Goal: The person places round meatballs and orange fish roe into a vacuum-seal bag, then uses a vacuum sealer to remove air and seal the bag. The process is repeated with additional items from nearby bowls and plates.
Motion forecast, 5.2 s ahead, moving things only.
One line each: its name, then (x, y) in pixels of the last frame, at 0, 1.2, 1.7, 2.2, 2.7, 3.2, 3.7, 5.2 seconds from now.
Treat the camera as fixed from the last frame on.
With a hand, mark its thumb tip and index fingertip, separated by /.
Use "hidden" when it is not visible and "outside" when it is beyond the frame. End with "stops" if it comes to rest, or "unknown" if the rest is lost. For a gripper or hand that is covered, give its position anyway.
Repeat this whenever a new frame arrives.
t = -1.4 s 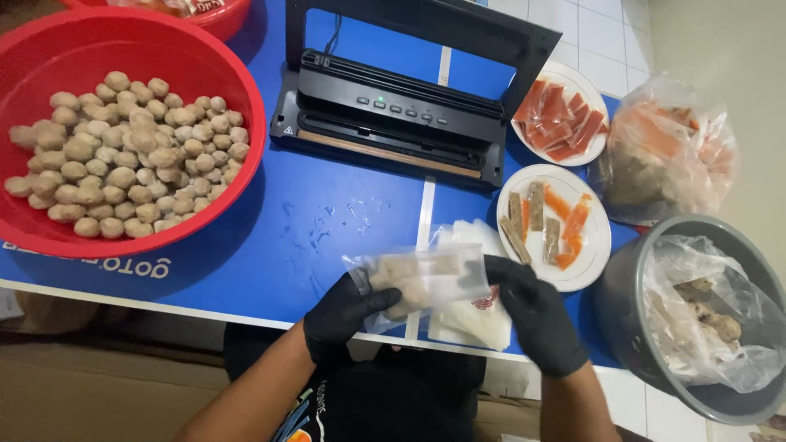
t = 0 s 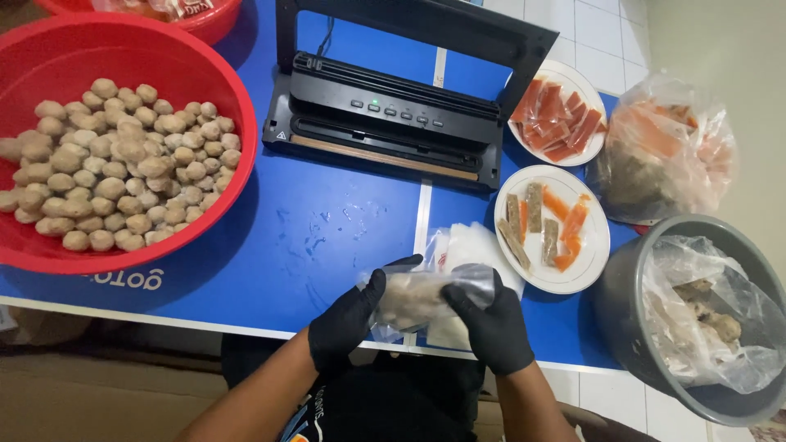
clear vacuum bag of meatballs: (424, 297) (377, 249) (380, 251) (393, 254) stops
orange sauce sachet: (555, 204) (546, 196) (588, 180) (553, 213) (539, 220) (625, 207) (559, 209) (575, 206)
left hand: (380, 270)/(422, 276) (378, 257)/(370, 244) (384, 255)/(376, 240) (390, 260)/(384, 244) (387, 258)/(383, 239) (378, 260)/(384, 235) (388, 249)/(380, 235) (387, 258)/(378, 245)
right hand: (446, 289)/(445, 282) (540, 206)/(554, 200) (584, 185)/(602, 186) (549, 211)/(555, 207) (540, 213)/(548, 212) (644, 213)/(640, 214) (556, 216)/(566, 208) (517, 217)/(535, 207)

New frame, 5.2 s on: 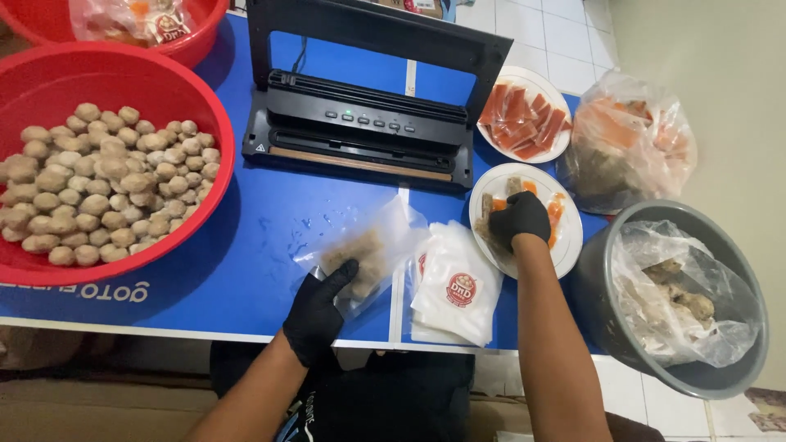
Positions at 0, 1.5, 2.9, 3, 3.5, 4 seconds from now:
clear vacuum bag of meatballs: (364, 254) (393, 215) (392, 193) (390, 192) (392, 212) (402, 217)
orange sauce sachet: (499, 205) (448, 211) (396, 216) (392, 216) (380, 237) (390, 243)
left hand: (361, 259)/(354, 247) (377, 199)/(381, 206) (372, 168)/(376, 179) (371, 171)/(374, 183) (374, 181)/(377, 194) (373, 190)/(383, 199)
right hand: (492, 215)/(509, 205) (485, 185)/(477, 185) (425, 200)/(433, 196) (415, 209)/(437, 191) (409, 228)/(423, 183) (411, 247)/(442, 199)

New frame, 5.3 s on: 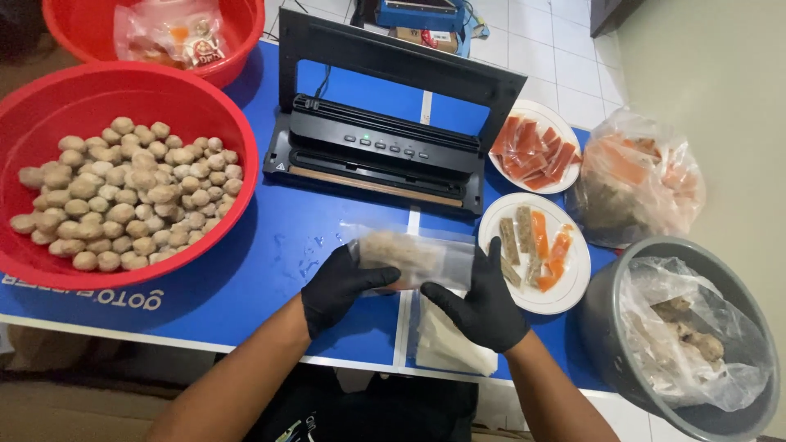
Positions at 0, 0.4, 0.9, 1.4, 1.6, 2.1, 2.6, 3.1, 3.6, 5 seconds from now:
clear vacuum bag of meatballs: (410, 259) (385, 237) (374, 245) (373, 250) (374, 248) (396, 250) (400, 267) (396, 269) (406, 280) (416, 285)
orange sauce sachet: (395, 285) (381, 265) (375, 272) (374, 276) (374, 273) (387, 276) (390, 297) (380, 296) (381, 303) hidden
dark red sauce sachet: hidden hidden hidden hidden (546, 168) (517, 222) (451, 270) (445, 277) (411, 292) (405, 301)
left hand: (398, 274)/(398, 251) (378, 245)/(379, 227) (352, 247)/(362, 240) (352, 249)/(364, 244) (354, 247)/(366, 242) (377, 250)/(383, 243) (384, 284)/(391, 257) (382, 268)/(386, 256) (379, 266)/(389, 271) (378, 279)/(398, 279)
right hand: (426, 283)/(434, 259) (536, 175)/(538, 174) (503, 170)/(522, 168) (530, 173)/(536, 169) (557, 170)/(557, 166) (547, 222)/(541, 220) (477, 252)/(477, 246) (475, 266)/(477, 263) (441, 289)/(439, 280) (443, 289)/(446, 277)

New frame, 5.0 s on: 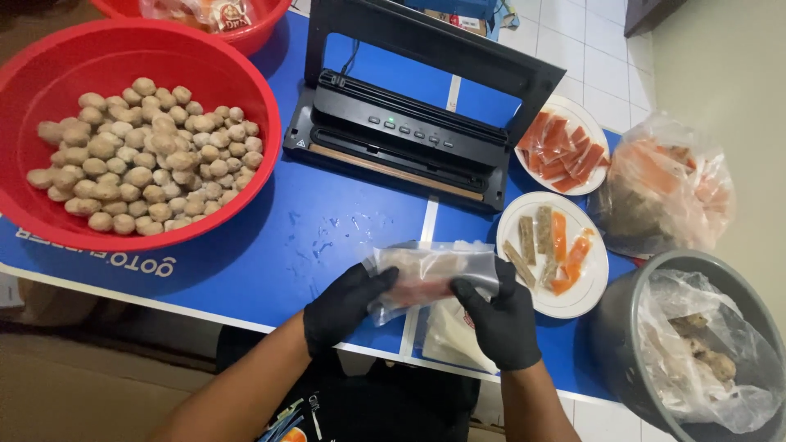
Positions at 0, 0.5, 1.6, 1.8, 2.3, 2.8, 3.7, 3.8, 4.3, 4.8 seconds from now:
clear vacuum bag of meatballs: (430, 276) (428, 274) (423, 282) (428, 294) (400, 329) (418, 285) (438, 328) (440, 339) (435, 304) (433, 309)
orange sauce sachet: hidden hidden hidden (414, 317) (370, 334) (385, 323) (413, 302) (415, 314) (414, 277) (415, 285)
dark red sauce sachet: (418, 292) (423, 292) (423, 298) (405, 290) (384, 304) (414, 275) hidden hidden hidden hidden
left hand: (392, 267)/(411, 268) (412, 289)/(417, 247) (402, 286)/(421, 271) (388, 270)/(417, 281) (403, 273)/(427, 305) (396, 290)/(398, 256) (397, 360)/(433, 306) (397, 366)/(438, 308) (414, 305)/(427, 275) (418, 318)/(424, 251)
right hand: (457, 283)/(460, 271) (444, 291)/(460, 262) (508, 285)/(486, 269) (517, 277)/(513, 249) (440, 305)/(429, 300) (452, 285)/(454, 281) (495, 287)/(483, 240) (470, 321)/(452, 263) (450, 283)/(444, 261) (470, 292)/(476, 296)

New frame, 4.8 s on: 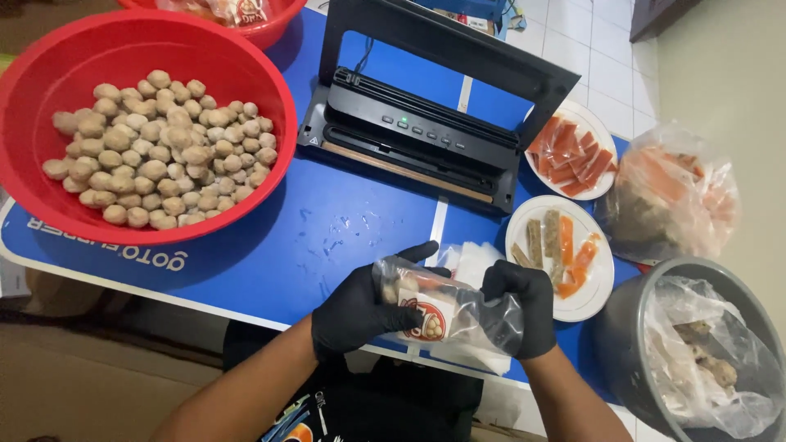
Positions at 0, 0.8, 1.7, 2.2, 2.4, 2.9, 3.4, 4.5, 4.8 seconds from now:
clear vacuum bag of meatballs: (445, 309) (440, 329) (424, 261) (420, 244) (411, 233) (406, 228) (400, 218) (404, 205) (402, 204)
orange sauce sachet: (427, 286) (426, 297) (397, 259) hidden hidden hidden hidden hidden hidden
left hand: (433, 319)/(439, 252) (404, 286)/(432, 299) (375, 264)/(384, 239) (397, 223)/(403, 218) (387, 199)/(392, 202) (389, 191)/(395, 199) (390, 175)/(386, 186) (390, 165)/(381, 174) (390, 161)/(387, 159)
right hand: (479, 294)/(485, 298) (453, 318)/(453, 306) (483, 258)/(482, 257) (460, 228)/(458, 228) (462, 209)/(459, 211) (452, 201)/(433, 216) (439, 190)/(427, 215) (440, 172)/(440, 203) (435, 177)/(441, 171)

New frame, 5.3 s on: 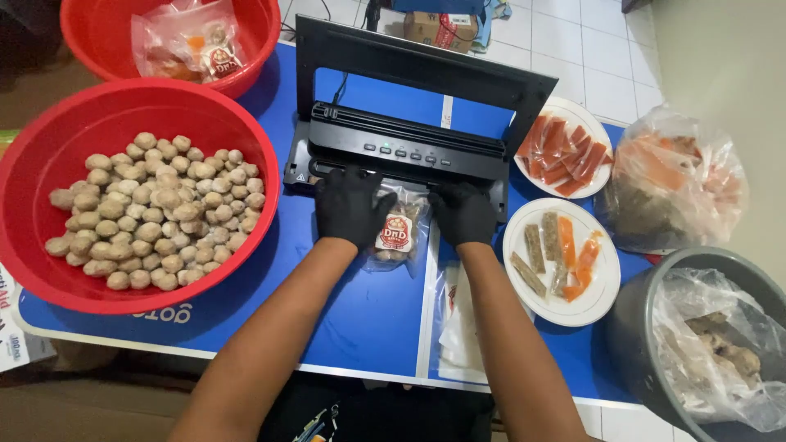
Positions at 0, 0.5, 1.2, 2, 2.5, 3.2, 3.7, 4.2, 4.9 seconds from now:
vacuum sealer lid: (425, 70) (425, 70) (419, 69) (419, 69) (396, 129) (396, 172) (399, 172) (398, 177) (400, 181)
left hand: (394, 197)/(381, 180) (423, 233)/(415, 196) (422, 227)/(423, 189) (420, 226)/(423, 191) (432, 226)/(421, 198) (439, 232)/(430, 208) (373, 118)/(363, 108) (345, 104)/(335, 101) (330, 111)/(327, 105)
right hand: (432, 193)/(437, 185) (431, 192)/(436, 184) (514, 75)/(551, 31) (510, 88)/(516, 81) (500, 163)/(501, 140) (468, 214)/(471, 179) (469, 149)/(492, 125) (468, 155)/(488, 130) (469, 161)/(489, 135)

